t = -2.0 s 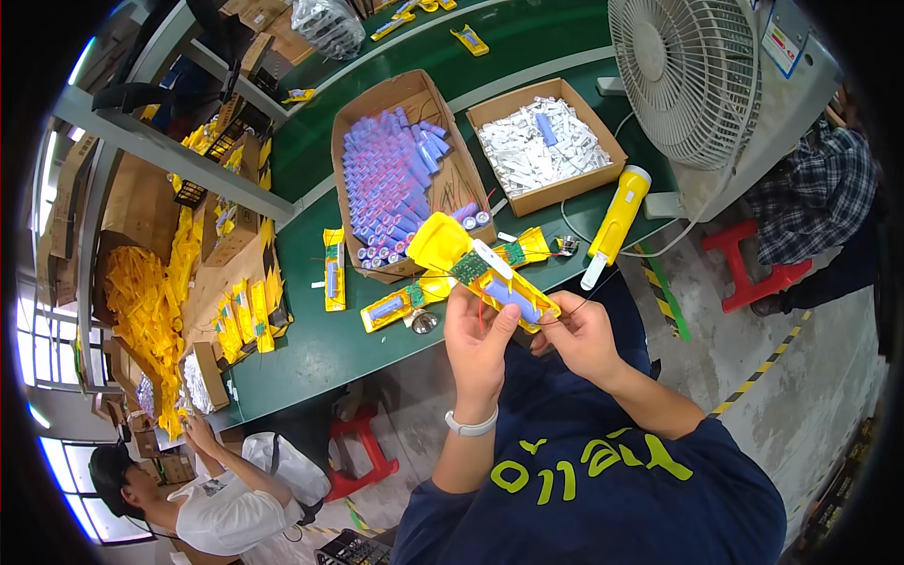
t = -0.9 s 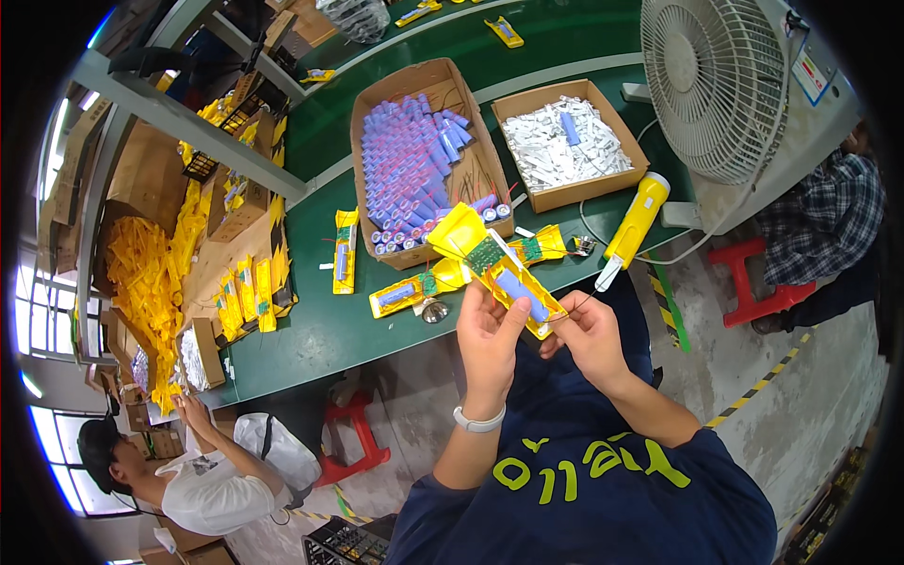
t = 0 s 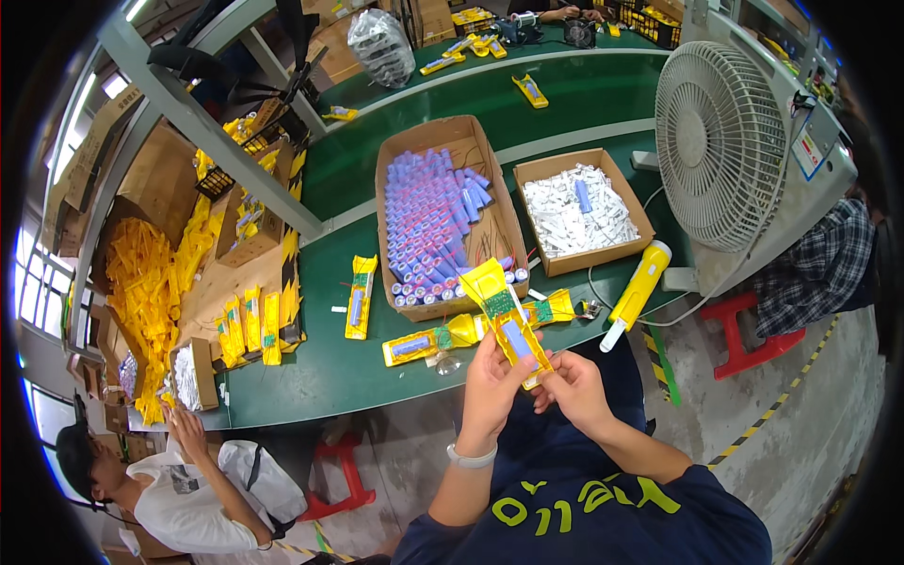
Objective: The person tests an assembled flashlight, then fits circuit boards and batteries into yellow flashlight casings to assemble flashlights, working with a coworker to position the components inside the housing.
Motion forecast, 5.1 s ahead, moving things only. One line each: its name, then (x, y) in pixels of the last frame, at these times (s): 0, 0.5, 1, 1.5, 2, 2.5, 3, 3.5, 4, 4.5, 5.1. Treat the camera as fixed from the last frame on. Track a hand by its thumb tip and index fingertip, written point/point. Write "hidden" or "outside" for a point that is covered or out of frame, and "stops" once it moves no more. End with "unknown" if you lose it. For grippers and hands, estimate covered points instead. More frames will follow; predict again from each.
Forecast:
yellow flashlight casing with battery: (506, 321) (490, 131) (491, 105) stops
assembled yellow flashlight: (637, 291) (637, 291) (637, 291) (637, 291) (637, 291) (643, 278) (608, 374) (560, 443) (562, 442) (561, 421) (572, 375)
left hand: (532, 356)/(518, 322) (419, 327)/(401, 288) unknown
right hand: (538, 373)/(539, 376) (526, 164)/(523, 174) (502, 112)/(503, 117) (497, 80)/(503, 91) (659, 339)/(653, 343) (653, 332)/(650, 329) (605, 396)/(603, 357) (547, 434)/(545, 441) (549, 430)/(546, 441) (552, 413)/(544, 418) (574, 360)/(558, 359)

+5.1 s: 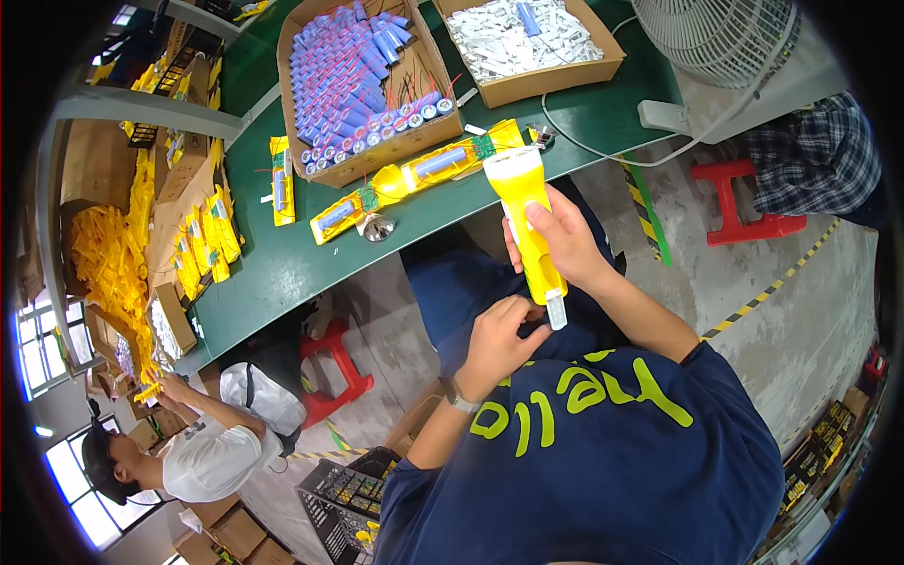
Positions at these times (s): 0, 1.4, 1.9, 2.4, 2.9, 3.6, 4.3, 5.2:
assembled yellow flashlight: (528, 226) (509, 254) (453, 259) (554, 183) (612, 108) (624, 102) (612, 96) (612, 96)
left hand: (544, 326)/(537, 315) (532, 304)/(530, 288) (483, 309)/(473, 296) (510, 289)/(500, 265) (513, 288)/(511, 269) (469, 269)/(467, 253) (275, 193)/(265, 191) (247, 234)/(248, 236)
right hand: (527, 206)/(509, 207) (498, 241)/(489, 231) (471, 270)/(459, 248) (563, 180)/(550, 162) (608, 117)/(628, 106) (624, 135)/(637, 111) (600, 140)/(595, 133) (604, 144)/(594, 135)

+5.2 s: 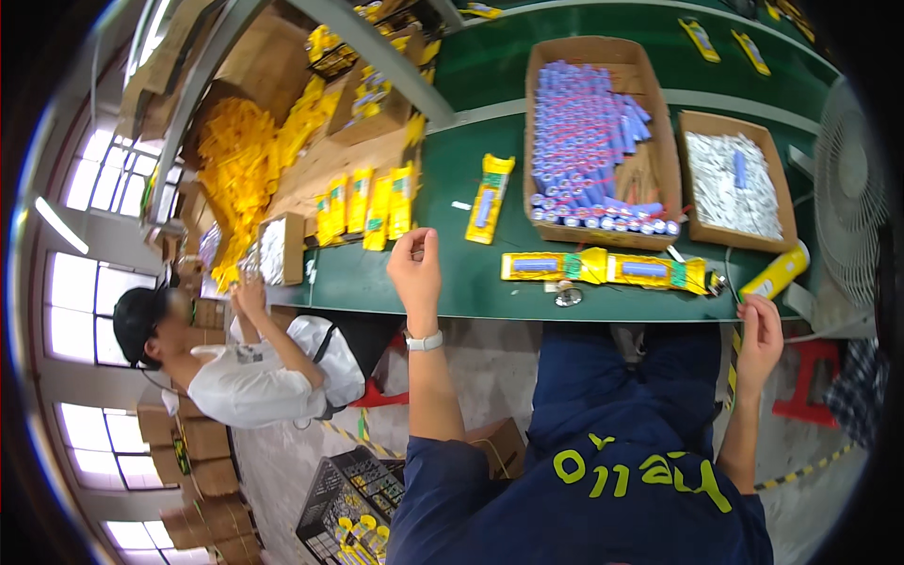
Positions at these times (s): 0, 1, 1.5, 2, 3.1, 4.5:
yellow flashlight casing with circuit board: (401, 201) (570, 276) (570, 296) (571, 295) (584, 303) (580, 294)
left hand: (430, 234)/(428, 235) (585, 331)/(544, 313) (604, 336)/(582, 289) (574, 339)/(572, 280) (588, 328)/(601, 290) (573, 314)/(587, 282)
right hand: (752, 308)/(749, 298) (577, 323)/(566, 291) (618, 349)/(621, 327) (605, 344)/(611, 332) (603, 338)/(622, 318) (604, 345)/(604, 338)

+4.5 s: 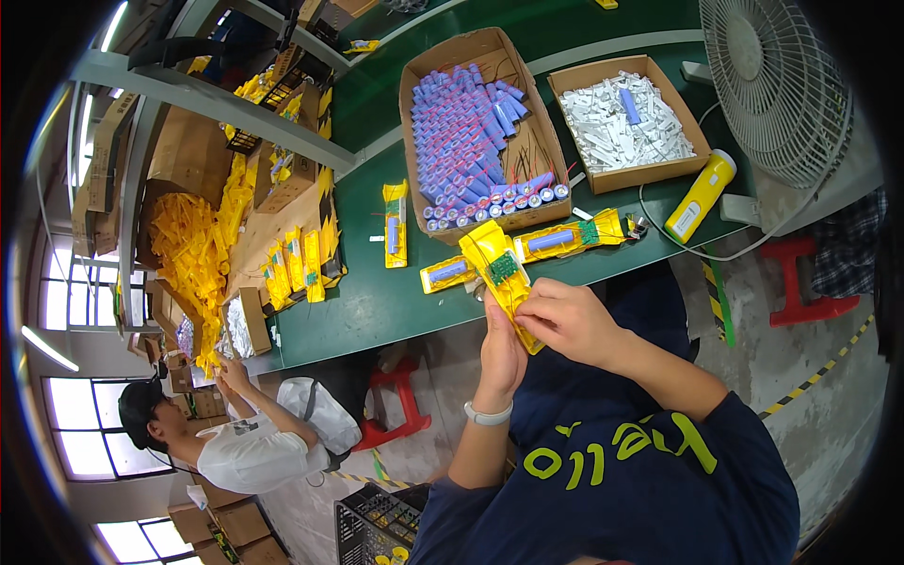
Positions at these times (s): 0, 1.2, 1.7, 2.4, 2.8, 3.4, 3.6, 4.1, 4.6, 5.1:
yellow flashlight casing with circuit board: (504, 282) (517, 280) (516, 264) (452, 249) (437, 240) (449, 227) (452, 220) (463, 197) (460, 198) (469, 200)
small white plastic piece: hidden hidden hidden hidden hidden (626, 126) (648, 126) (557, 266) (533, 271) (546, 260)
left hand: (488, 303)/(500, 270) (536, 309)/(527, 268) (537, 294)/(545, 281) (480, 267)/(486, 259) (463, 256)/(470, 251) (476, 245)/(483, 240) unknown
right hand: (525, 324)/(525, 318) (528, 303)/(548, 288) (545, 287)/(545, 276) (634, 139)/(633, 131) (620, 140)/(627, 137) (630, 121)/(626, 125) (649, 128)/(640, 129) (577, 260)/(570, 250) (548, 268)/(554, 251) (545, 252)/(550, 238)

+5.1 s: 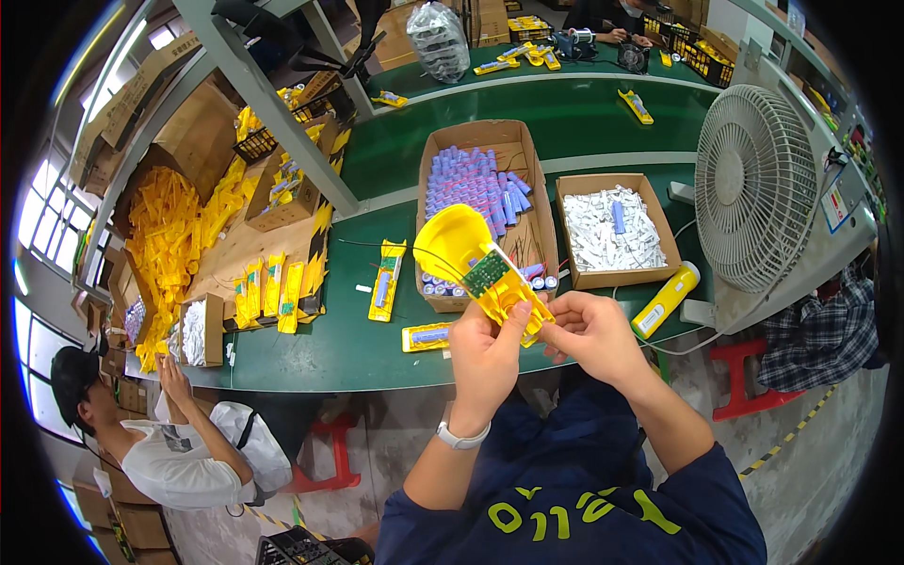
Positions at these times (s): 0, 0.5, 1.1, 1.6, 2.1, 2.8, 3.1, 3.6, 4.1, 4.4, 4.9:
yellow flashlight casing with circuit board: (484, 273) (474, 289) (489, 282) (493, 278) (497, 274) (506, 273) stops
small white plastic piece: (540, 335) (548, 328) (553, 329) (558, 331) (561, 333) (558, 334) (555, 337) (549, 338) (548, 335) stops
left hand: (523, 303)/(524, 287) (517, 305)/(519, 293) (515, 308)/(517, 293) (521, 321)/(508, 293) (524, 312)/(516, 293) (535, 312)/(526, 286) (523, 306)/(523, 293) (508, 306)/(498, 298) (505, 296)/(500, 293) stops

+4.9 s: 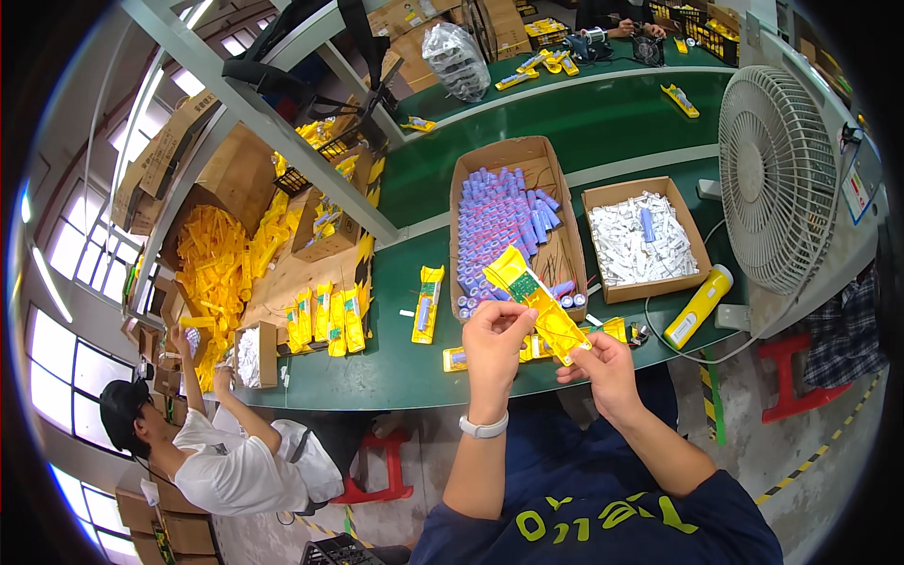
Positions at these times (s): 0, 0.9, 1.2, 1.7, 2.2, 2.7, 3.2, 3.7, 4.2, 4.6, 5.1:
yellow flashlight casing with circuit board: (535, 301) (526, 316) (518, 323) (513, 330) (502, 344) (474, 341) (478, 324) (484, 306) (486, 290) (492, 297) (496, 292)
small white plastic piece: (581, 349) (571, 358) (564, 366) (558, 374) (551, 382) hidden hidden hidden hidden hidden hidden
purple battery with wires: hidden hidden hidden hidden hidden (561, 285) (566, 248) (556, 200) (505, 321) stops
left hand: (532, 313)/(526, 311) (529, 331)/(529, 320) (535, 345)/(525, 326) (533, 348)/(523, 335) (522, 363)/(510, 349) (493, 357)/(484, 341) (496, 340)/(489, 325) (501, 319)/(493, 303) (511, 318)/(502, 298) (497, 316)/(503, 289) (492, 310)/(505, 287)
right hand: (575, 350)/(569, 344) (565, 357)/(558, 353) (558, 365)/(552, 363) (552, 372)/(546, 367) (541, 385)/(536, 379) (572, 298)/(558, 293) (569, 243)/(563, 231) (563, 202)/(554, 170) (511, 324)/(498, 296) stops

